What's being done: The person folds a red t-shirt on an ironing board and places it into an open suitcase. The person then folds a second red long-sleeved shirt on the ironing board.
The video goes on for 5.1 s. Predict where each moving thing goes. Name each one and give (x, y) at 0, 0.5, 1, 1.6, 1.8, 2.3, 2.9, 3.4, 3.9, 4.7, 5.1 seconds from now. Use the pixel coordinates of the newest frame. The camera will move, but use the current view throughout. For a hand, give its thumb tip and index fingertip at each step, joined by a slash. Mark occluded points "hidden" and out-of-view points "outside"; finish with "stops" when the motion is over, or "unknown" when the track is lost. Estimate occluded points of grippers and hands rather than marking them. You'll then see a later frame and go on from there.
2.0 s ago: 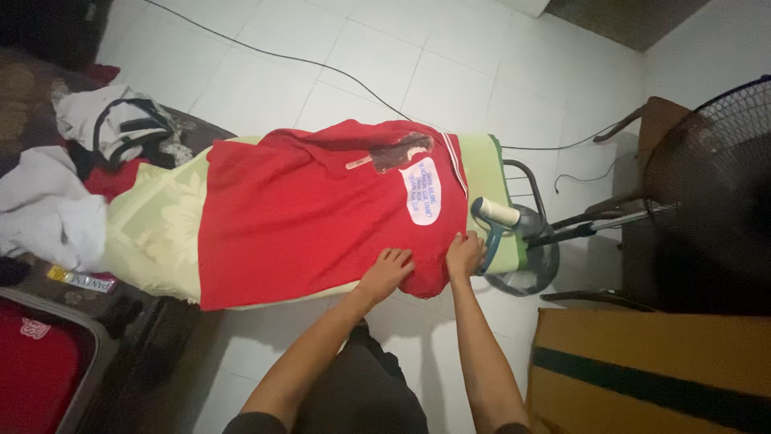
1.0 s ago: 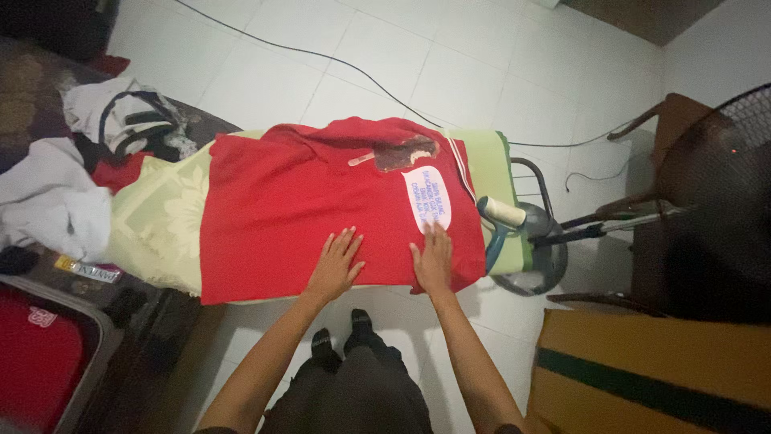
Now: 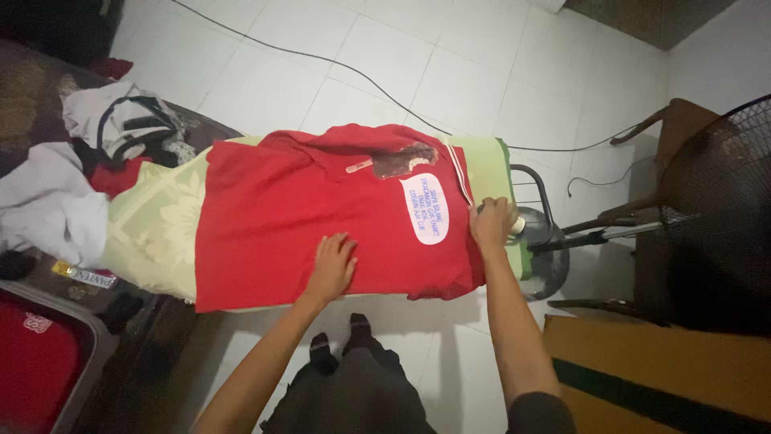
lint roller with blue handle: (516, 228) (516, 228) (516, 228) (505, 233) (508, 225) (506, 235) (501, 229) (503, 227) (510, 225) (510, 225) (502, 237)
left hand: (357, 260)/(355, 239) (427, 266)/(430, 247) (448, 271)/(461, 243) (460, 265)/(465, 235) (459, 264)/(464, 237) (463, 263)/(467, 235) (459, 260)/(462, 233) (459, 260)/(462, 233) (457, 260)/(462, 235) (437, 234)/(429, 198) (435, 237)/(430, 200)
right hand: (471, 207)/(482, 202) (473, 195)/(477, 191) (482, 188)/(488, 184) (478, 248)/(490, 253) (491, 240)/(504, 239) (492, 254)/(517, 251) (494, 245)/(511, 240) (498, 233)/(522, 226) (478, 197)/(484, 192) (471, 164)/(477, 162) (521, 222)/(536, 219)

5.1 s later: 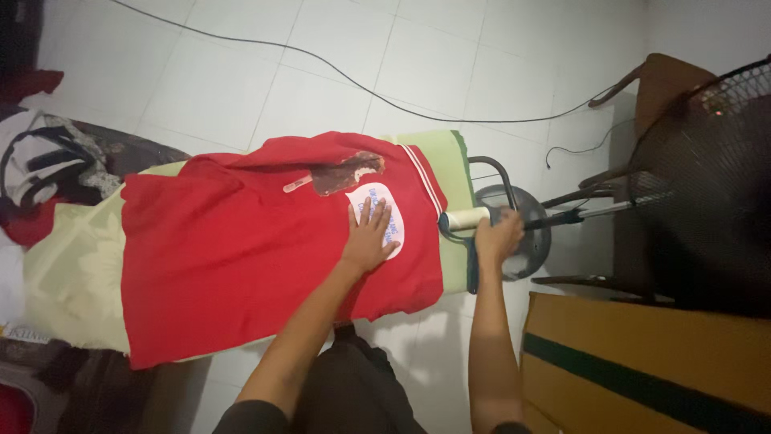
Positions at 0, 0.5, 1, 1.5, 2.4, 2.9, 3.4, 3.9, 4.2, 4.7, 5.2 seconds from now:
lint roller with blue handle: (469, 234) (467, 225) (459, 209) (462, 213) (467, 210) (460, 219) stops
left hand: (396, 245)/(387, 206) (391, 243)/(384, 211) (388, 245)/(382, 213) (386, 244)/(380, 213) (420, 259)/(420, 228) (375, 233)/(366, 207) (301, 213)/(288, 194) (241, 182)/(228, 163) (218, 172)/(192, 148) (197, 146)/(199, 141) (195, 159)/(170, 143)
right hand: (486, 219)/(502, 213) (464, 242)/(480, 222) (447, 216)/(470, 208) (452, 226)/(474, 210) (449, 227)/(473, 211) (426, 220)/(439, 204) (317, 240)/(318, 219) (297, 172)/(298, 157) (291, 154)/(288, 127) (287, 128)/(285, 126) (289, 153)/(287, 132)

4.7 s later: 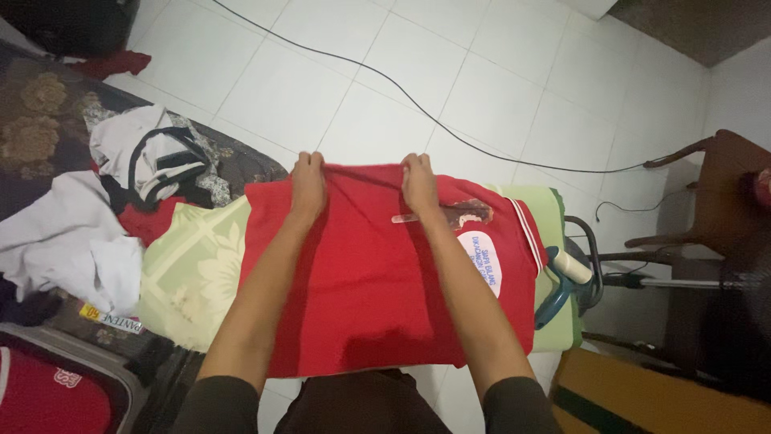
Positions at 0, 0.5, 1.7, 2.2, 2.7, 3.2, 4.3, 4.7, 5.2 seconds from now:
left hand: (318, 168)/(321, 164) (306, 177)/(287, 158) (261, 204)/(245, 195) (304, 217)/(286, 194) (405, 243)/(396, 212) (444, 231)/(433, 203) (455, 228)/(446, 198) (469, 227)/(459, 196) (457, 214)/(446, 188)
right hand: (407, 165)/(404, 163) (394, 184)/(396, 164) (346, 222)/(356, 195) (374, 224)/(386, 198) (433, 227)/(448, 203) (496, 193)/(499, 186) (520, 187)/(523, 191) (521, 185)/(525, 187) (467, 210)/(473, 186)

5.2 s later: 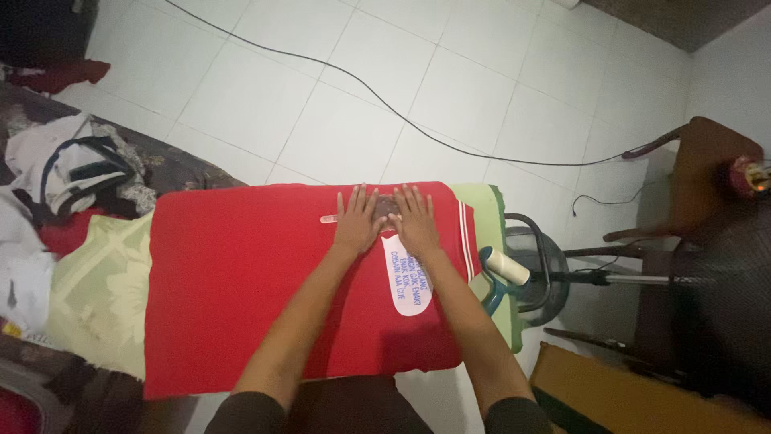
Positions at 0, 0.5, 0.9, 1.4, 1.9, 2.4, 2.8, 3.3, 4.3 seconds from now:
left hand: (385, 219)/(374, 192) (342, 232)/(328, 204) (328, 266)/(311, 238) (345, 325)/(335, 291) (342, 348)/(340, 307) (301, 314)/(282, 282) (288, 289)/(263, 262) (340, 233)/(324, 203) (360, 203)/(348, 180)
right hand: (392, 215)/(398, 190) (383, 216)/(397, 187) (387, 236)/(402, 209) (352, 292)/(363, 260) (358, 297)/(370, 266) (330, 311)/(334, 278) (319, 302)/(321, 271) (417, 186)/(431, 176) (435, 164)/(433, 167)

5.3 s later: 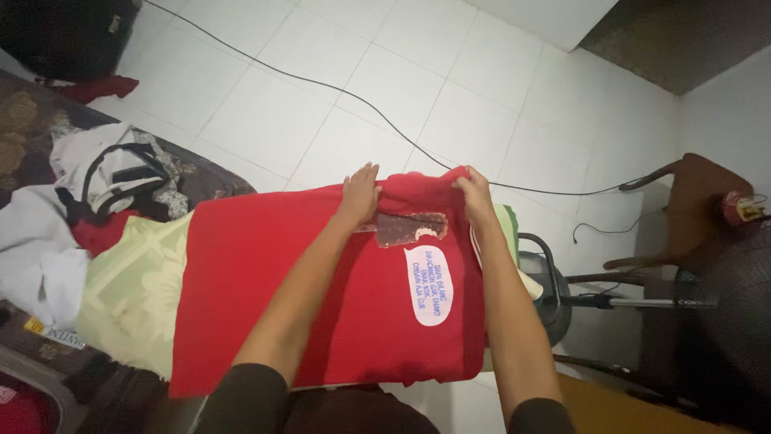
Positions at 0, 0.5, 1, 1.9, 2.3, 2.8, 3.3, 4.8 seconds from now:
red t-shirt with ice cream print: (330, 287) (331, 291) (330, 294) (342, 299) (338, 301) stops
left hand: (379, 189)/(376, 165) (378, 205)/(372, 197) (353, 202)/(347, 185) (292, 218)/(292, 214) (280, 239)/(279, 233) (253, 252)/(252, 239) (220, 255)/(212, 245) (195, 235)/(182, 239)
right hand: (457, 180)/(452, 175) (456, 187)/(456, 181) (456, 204)/(451, 187) (455, 235)/(459, 232) (393, 247)/(379, 222) (378, 260)/(381, 244) (370, 257)/(366, 246) (286, 273)/(278, 258)

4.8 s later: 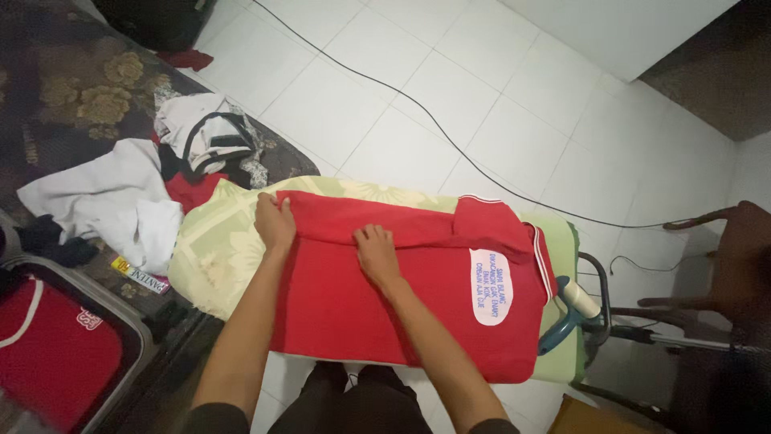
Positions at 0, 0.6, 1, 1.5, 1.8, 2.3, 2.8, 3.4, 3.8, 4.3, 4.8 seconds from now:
red t-shirt with ice cream print: (405, 287) (398, 281) (396, 283) (396, 286) (397, 287) (397, 283) (400, 284) (403, 281) (397, 282) (391, 282) (390, 280)
left hand: (286, 199)/(275, 201) (288, 193)/(285, 189) (308, 200)/(300, 196) (299, 192)/(285, 189) (316, 204)/(309, 198) (313, 189)/(302, 189) (306, 183)/(298, 175) (300, 185)/(293, 175) (364, 200)/(360, 191) (419, 217)/(422, 202) (463, 228)/(456, 209)
right hand: (361, 248)/(357, 232) (353, 239)/(359, 232) (424, 212)/(427, 208) (422, 206)/(429, 208) (401, 210)/(407, 207) (404, 202)/(407, 199) (389, 196)/(391, 197) (371, 225)/(375, 200) (418, 219)/(418, 207) (497, 227)/(514, 219) (505, 230)/(512, 222)

